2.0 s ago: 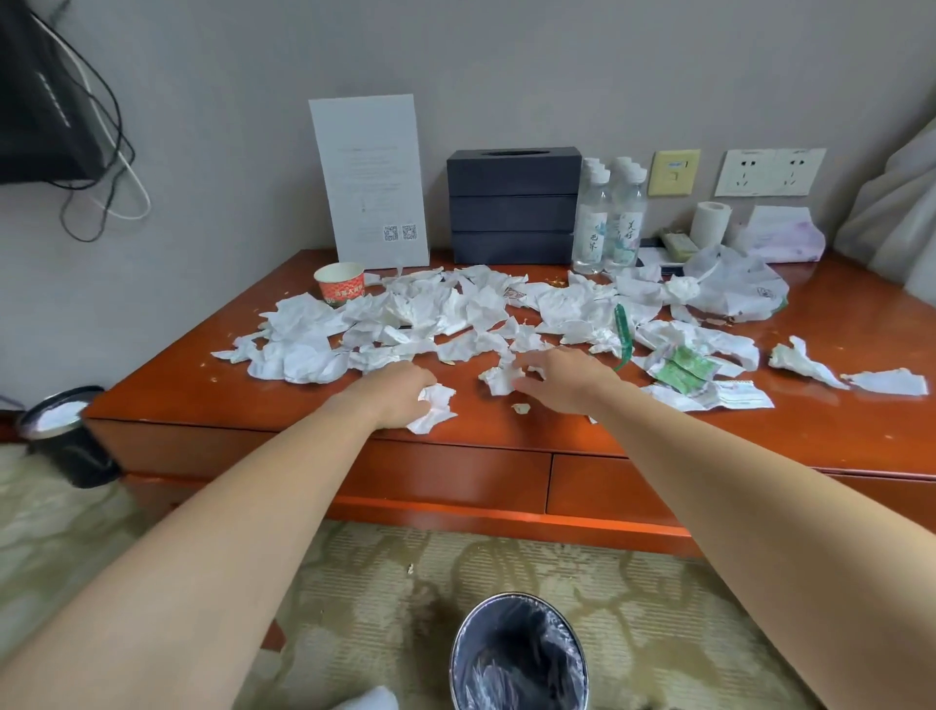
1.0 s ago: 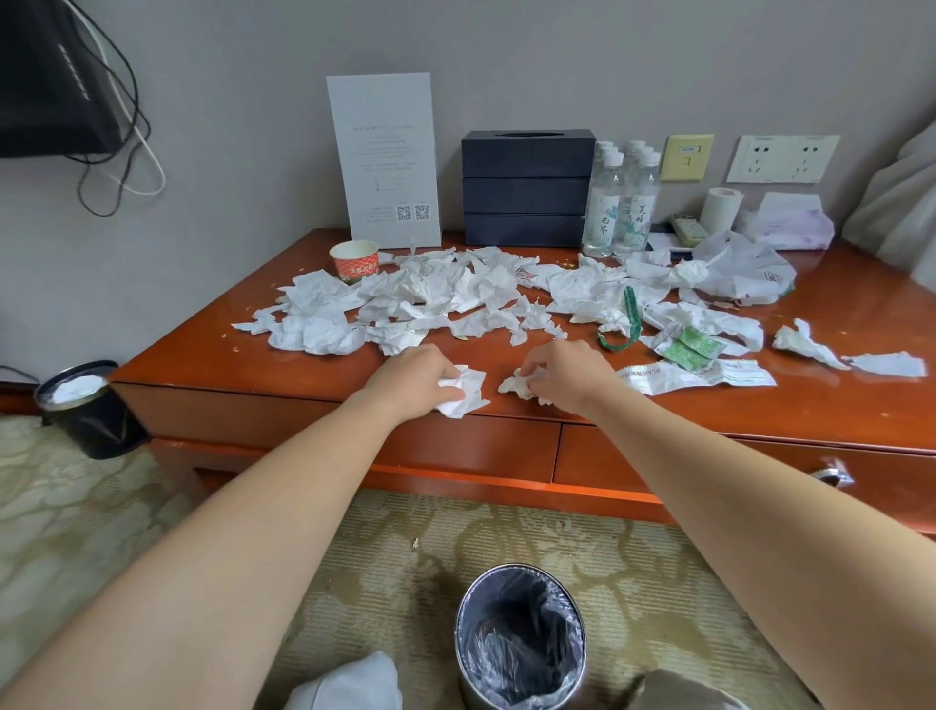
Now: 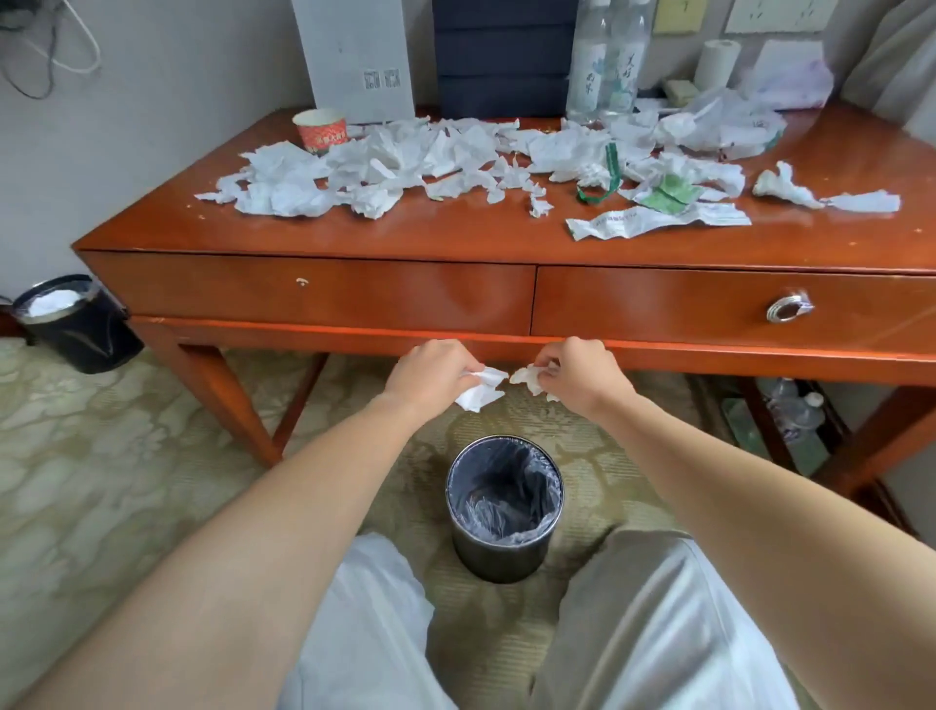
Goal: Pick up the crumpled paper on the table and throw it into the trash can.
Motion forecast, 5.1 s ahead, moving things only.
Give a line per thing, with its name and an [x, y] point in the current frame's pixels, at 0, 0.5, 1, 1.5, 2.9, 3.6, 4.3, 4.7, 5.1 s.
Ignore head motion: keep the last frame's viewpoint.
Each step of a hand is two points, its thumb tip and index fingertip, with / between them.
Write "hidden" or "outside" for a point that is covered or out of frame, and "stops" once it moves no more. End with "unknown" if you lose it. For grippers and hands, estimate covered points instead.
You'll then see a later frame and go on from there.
small white tissue: [481, 388] [499, 468] [487, 515] stops
small crumpled tissue bunch: [529, 379] [527, 459] [520, 485] [512, 515] hidden hidden hidden hidden hidden
crumpled white tissue wad: [567, 154] [567, 154] [567, 154] [567, 154] [567, 154] [580, 162] [556, 121] [526, 95] [498, 159]
green packet with white tissue: [670, 189] [670, 189] [670, 189] [670, 189] [670, 189] [657, 180] [675, 98] [644, 93] [588, 152]
green plastic strip: [610, 176] [610, 176] [610, 176] [610, 176] [610, 176] [610, 176] [591, 171] [588, 190] [588, 190]
left hand: [476, 373]/[481, 363] [493, 447]/[498, 443] [487, 480]/[489, 455] [481, 475]/[489, 445] [598, 220]/[557, 166] [580, 171]/[584, 154] [552, 99]/[555, 77] [522, 72]/[521, 49] [479, 139]/[480, 112]
right hand: [550, 369]/[540, 369] [541, 454]/[532, 453] [520, 485]/[509, 482] [524, 479]/[510, 476] [658, 211]/[705, 143] [673, 183]/[662, 169] [712, 89]/[695, 77] [682, 83]/[667, 74] [631, 148]/[611, 134]

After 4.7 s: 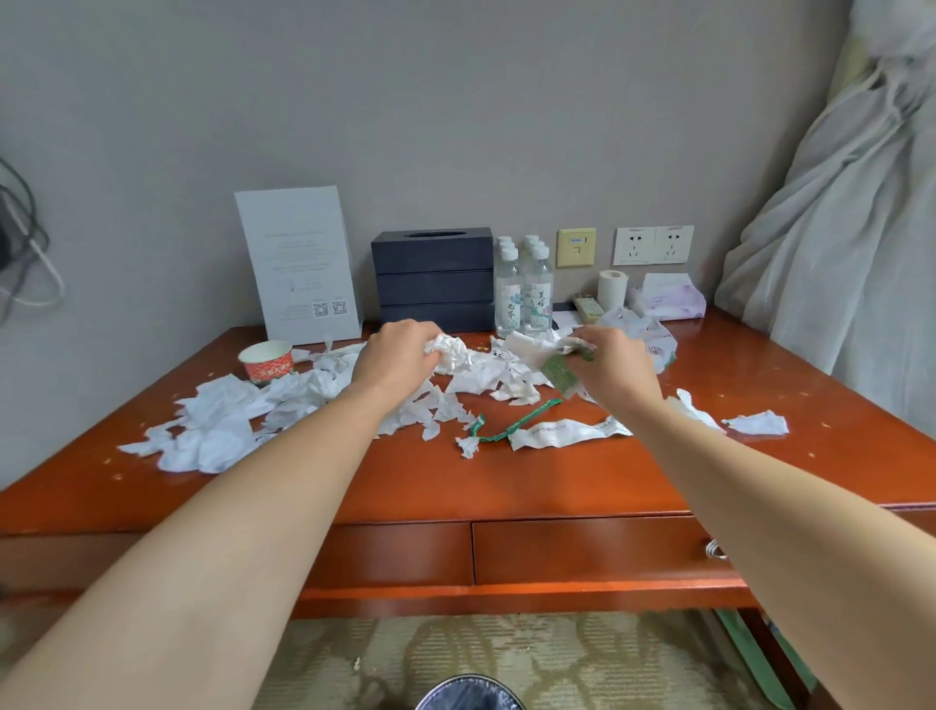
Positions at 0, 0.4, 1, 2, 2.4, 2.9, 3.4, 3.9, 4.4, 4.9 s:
crumpled white tissue wad: [449, 353] [422, 428] [410, 648] outside outside stops
green packet with white tissue: [547, 360] [500, 438] [475, 670] outside outside stops
large crumpled white tissue: [205, 447] [205, 447] [205, 447] [205, 447] [205, 447] [205, 447] [205, 447] [225, 441] [257, 464] [286, 433]
torn white tissue: [302, 443] [302, 443] [302, 443] [302, 443] [302, 443] [302, 443] [302, 443] [306, 440] [318, 432] [375, 412]
left hand: [440, 349]/[439, 328] [397, 434]/[399, 402] [378, 699]/[392, 667] outside outside/[433, 704] outside/[351, 650] [206, 561]/[199, 496] [230, 437]/[219, 420] [242, 448]/[246, 431] [274, 416]/[275, 397]
right hand: [577, 354]/[563, 344] [538, 436]/[519, 419] [510, 669]/[484, 653] outside outside outside/[405, 664] [331, 536]/[342, 487] [302, 435]/[318, 396] [342, 419]/[327, 410] [395, 384]/[373, 374]

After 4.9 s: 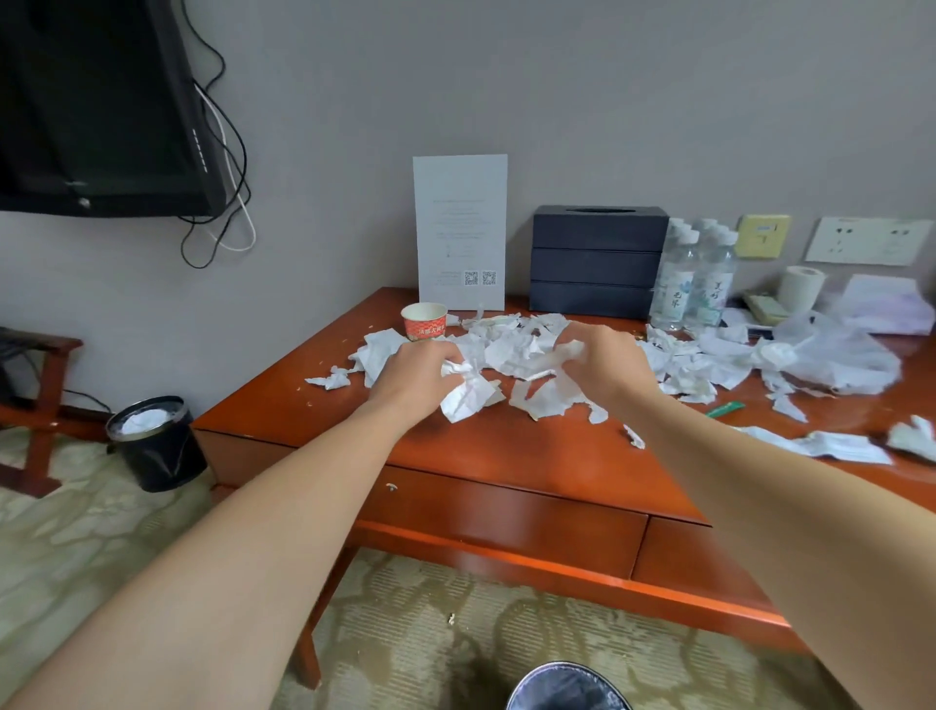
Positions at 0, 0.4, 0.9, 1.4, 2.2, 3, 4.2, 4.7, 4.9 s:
large crumpled white tissue: [468, 389] [563, 491] [617, 698] outside outside outside hidden hidden hidden
torn white tissue: [559, 384] [647, 475] [709, 680] outside outside outside hidden hidden hidden
long white paper wrapper: [816, 445] [816, 445] [816, 445] [816, 445] [816, 445] [816, 445] [816, 445] [816, 445] [728, 441]
twisted white tissue: [914, 438] [914, 438] [914, 438] [914, 438] [914, 438] [914, 438] [914, 438] [870, 431] [835, 428]
left hand: [459, 372]/[457, 353] [556, 471]/[553, 444] [606, 667]/[606, 635] outside/[573, 702] outside outside/[583, 663] [728, 418]/[714, 384] [707, 412]/[696, 382] [702, 412]/[697, 389]
right hand: [579, 358]/[555, 345] [675, 470]/[645, 441] [743, 676]/[702, 640] outside/[639, 699] outside outside/[633, 680] [907, 454]/outside [826, 430]/[863, 426] [791, 431]/[831, 419]

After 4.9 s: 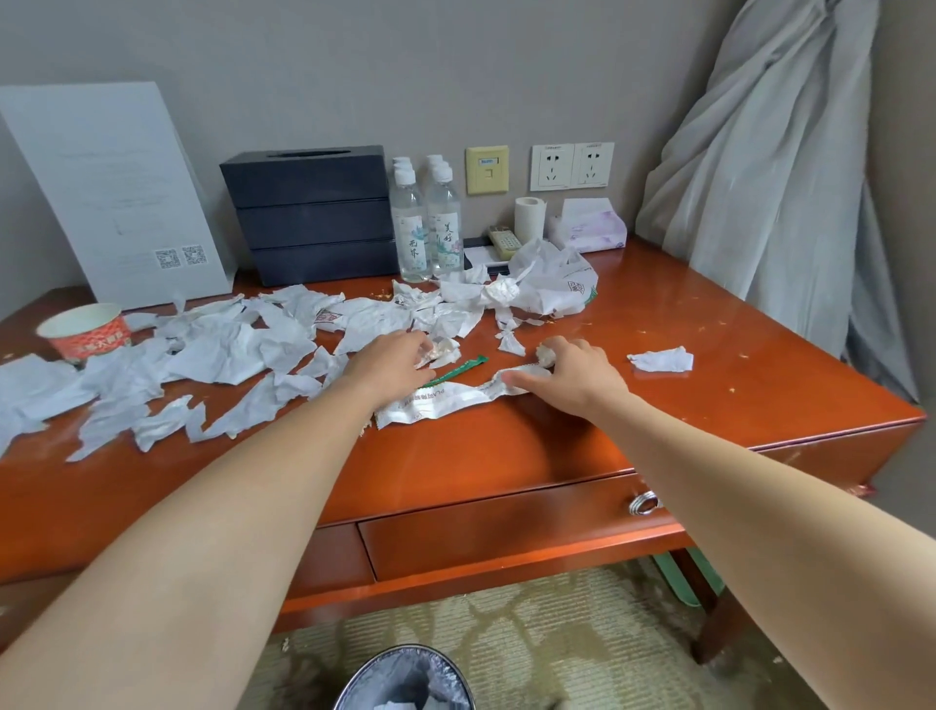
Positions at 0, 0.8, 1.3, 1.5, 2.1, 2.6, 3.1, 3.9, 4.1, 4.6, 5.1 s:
small crumpled paper scrap: [442, 353] [449, 369] [445, 371] [434, 359] [357, 485] outside outside hidden hidden hidden hidden
long white paper wrapper: [450, 398] [458, 409] [537, 400] [529, 408] [464, 571] outside outside outside outside hidden hidden
twisted white tissue: [546, 356] [544, 359] [582, 370] [577, 359] [538, 486] [467, 673] [453, 686] hidden hidden hidden hidden
left hand: [433, 370]/[428, 345] [453, 382]/[444, 357] [438, 374]/[436, 359] [425, 361]/[422, 343] [349, 503]/[344, 471] outside outside outside outside outside/[363, 709] [423, 538]/[416, 484]
right hand: [503, 373]/[543, 347] [497, 394]/[537, 359] [588, 380]/[579, 372] [585, 365]/[573, 357] [532, 473]/[520, 457] [478, 691]/[448, 677] [459, 697]/[445, 680] outside/[418, 694] outside/[415, 693] outside/[434, 684] [607, 514]/[584, 469]

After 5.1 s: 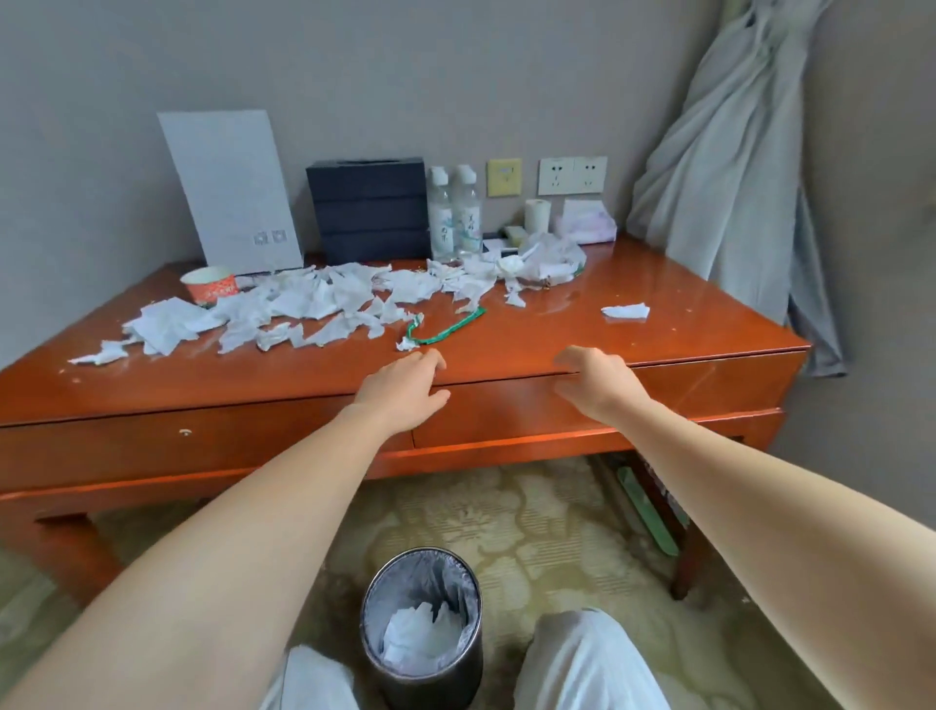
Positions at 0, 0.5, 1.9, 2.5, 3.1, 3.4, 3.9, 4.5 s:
green plastic strip: [445, 331] [451, 323] [426, 323] [426, 323] [410, 318] [374, 334] [388, 331] [419, 349]
flat white tissue scrap: [626, 312] [607, 311] [453, 295] [472, 318] [397, 323] [379, 326] [372, 329] [399, 356]
ragged white tissue: [339, 328] [339, 328] [364, 323] [346, 336] [287, 356] [272, 352] [287, 361] [344, 385]
left hand: [449, 388]/[446, 361] [418, 337]/[429, 328] [370, 320]/[353, 318] [340, 328]/[348, 325] [302, 348]/[285, 328] [269, 349]/[267, 333] [257, 357]/[275, 352] [308, 385]/[329, 385]
right hand: [565, 379]/[554, 358] [605, 319]/[617, 308] [449, 290]/[472, 307] [481, 310]/[471, 312] [369, 344]/[386, 315] [361, 345]/[357, 315] [391, 332]/[392, 328] [418, 355]/[423, 357]

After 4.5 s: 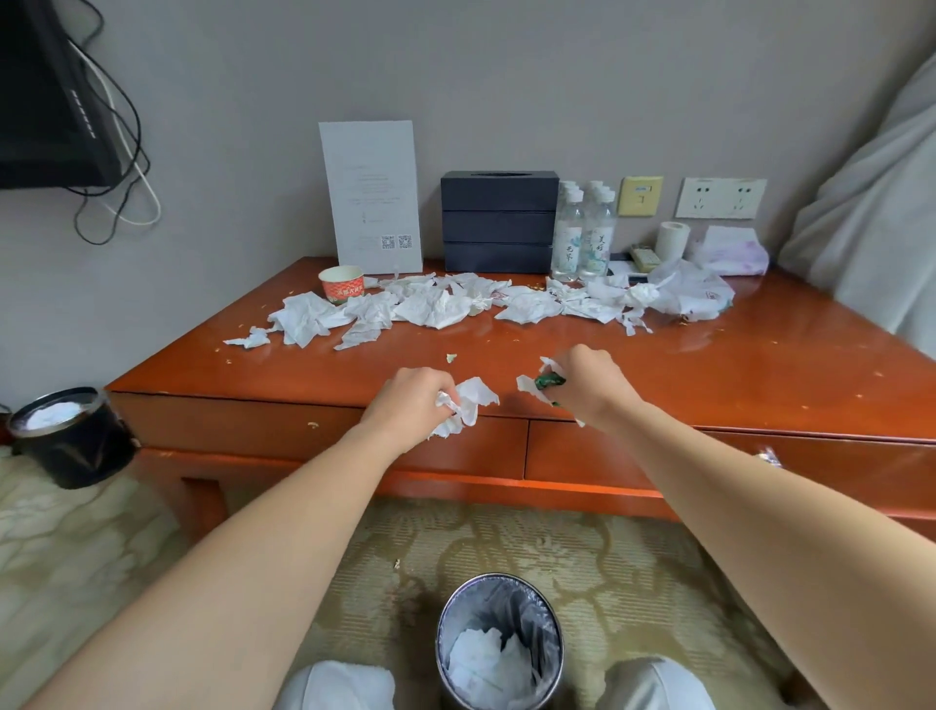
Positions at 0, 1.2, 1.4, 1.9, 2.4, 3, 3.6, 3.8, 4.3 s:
green plastic strip: [548, 379] [516, 599] [518, 616] [514, 633] [497, 686] [497, 686] hidden hidden hidden
flat white tissue scrap: [532, 386] [499, 592] [512, 589] [499, 618] hidden hidden hidden hidden hidden
ragged white tissue: [464, 404] [474, 600] [486, 612] [483, 633] [477, 656] [477, 656] hidden hidden hidden
creased white tissue sheet: [307, 316] [307, 316] [307, 316] [307, 316] [307, 316] [307, 316] [307, 316] [310, 314] [336, 318]
long torn white tissue: [367, 319] [367, 319] [367, 319] [367, 319] [367, 319] [367, 319] [367, 319] [361, 329] [386, 321]
left hand: [436, 403]/[455, 406] [469, 594]/[471, 588] [479, 607]/[475, 602] [474, 618]/[474, 604] [459, 610]/[459, 579] [375, 509]/[371, 453] [286, 323]/[281, 295] [309, 322]/[306, 303] [328, 311]/[329, 307]
right hand: [551, 388]/[559, 392] [511, 603]/[523, 604] [504, 616]/[517, 612] [490, 620]/[503, 601] [497, 617]/[489, 592] [428, 514]/[425, 483] [374, 324]/[376, 296] [356, 328]/[364, 298] [397, 310]/[390, 312]

